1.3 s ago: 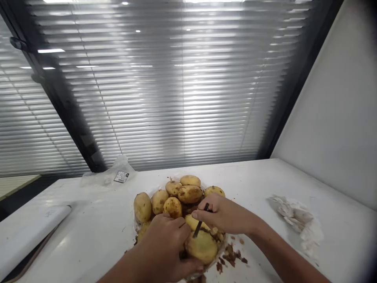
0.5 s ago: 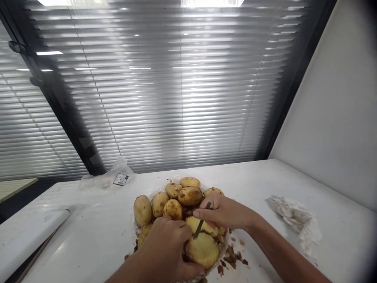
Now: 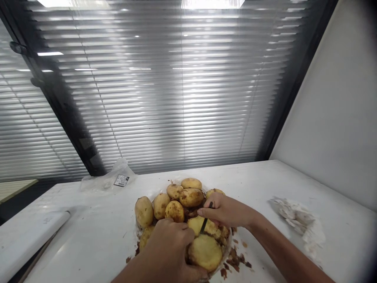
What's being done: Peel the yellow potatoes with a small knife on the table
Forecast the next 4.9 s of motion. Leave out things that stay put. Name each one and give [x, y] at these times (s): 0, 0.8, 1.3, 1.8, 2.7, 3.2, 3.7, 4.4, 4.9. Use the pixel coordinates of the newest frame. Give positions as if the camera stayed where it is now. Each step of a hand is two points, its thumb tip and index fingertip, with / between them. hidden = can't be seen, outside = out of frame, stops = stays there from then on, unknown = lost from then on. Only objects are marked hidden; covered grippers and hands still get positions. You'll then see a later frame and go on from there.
small dark knife: [207, 219] [207, 217] [217, 238] [218, 238] [223, 243] [220, 248] [221, 242] [221, 244] [226, 242]
left hand: [205, 276]/[188, 254] [205, 275]/[187, 252] [202, 271]/[185, 252] [202, 269]/[186, 250] [202, 269]/[185, 253] [204, 270]/[184, 252] [203, 269]/[185, 249] stops
right hand: [196, 213]/[220, 226] [202, 208]/[224, 225] [209, 222]/[219, 248] [215, 225]/[215, 247] [217, 227]/[215, 250] [218, 232]/[224, 265] [216, 228]/[216, 254] [220, 228]/[220, 256] [222, 227]/[224, 255]

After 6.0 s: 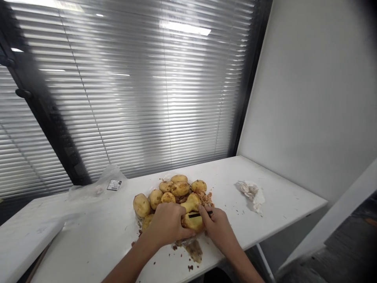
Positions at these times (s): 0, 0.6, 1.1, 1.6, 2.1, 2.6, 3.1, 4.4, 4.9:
small dark knife: [201, 214] [207, 215] [201, 214] [208, 214] [202, 212] [202, 213] [209, 212] [205, 215] [205, 218]
right hand: [198, 203]/[203, 223] [203, 205]/[207, 224] [202, 206]/[205, 225] [205, 204]/[209, 225] [201, 205]/[204, 223] [201, 203]/[205, 225] [205, 203]/[209, 223] [201, 204]/[208, 225] [201, 207]/[209, 228]

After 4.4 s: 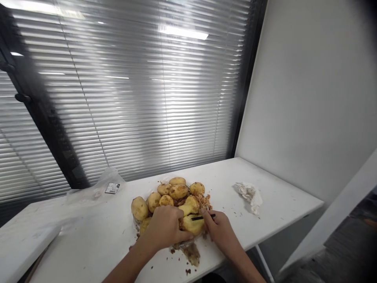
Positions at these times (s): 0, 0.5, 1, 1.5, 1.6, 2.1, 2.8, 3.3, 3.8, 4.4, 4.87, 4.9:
small dark knife: [203, 217] [203, 220] [204, 221] [210, 221] [208, 219] [201, 221] [203, 220] [213, 217] [201, 215] [206, 213] [196, 211] [196, 210]
right hand: [199, 207]/[206, 228] [199, 210]/[208, 231] [202, 211]/[208, 233] [204, 211]/[211, 231] [204, 210]/[211, 231] [198, 211]/[206, 231] [202, 209]/[210, 230] [205, 206]/[214, 228] [201, 205]/[206, 226] [203, 202]/[206, 222] [195, 203]/[194, 211] [195, 202]/[194, 211]

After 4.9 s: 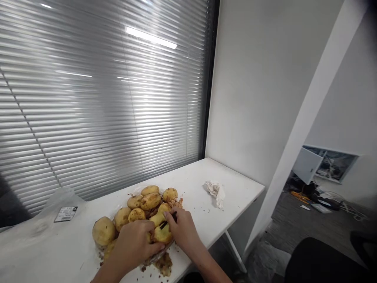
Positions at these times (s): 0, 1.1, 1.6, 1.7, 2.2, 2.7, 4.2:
small dark knife: [168, 220] [170, 219] [177, 217] [171, 220] [176, 219] [170, 221] [178, 217]
right hand: [167, 212]/[166, 221] [173, 209]/[173, 221] [176, 209]/[177, 222] [175, 210]/[175, 223] [173, 211]/[174, 224] [174, 212]/[173, 225] [179, 207]/[178, 218]

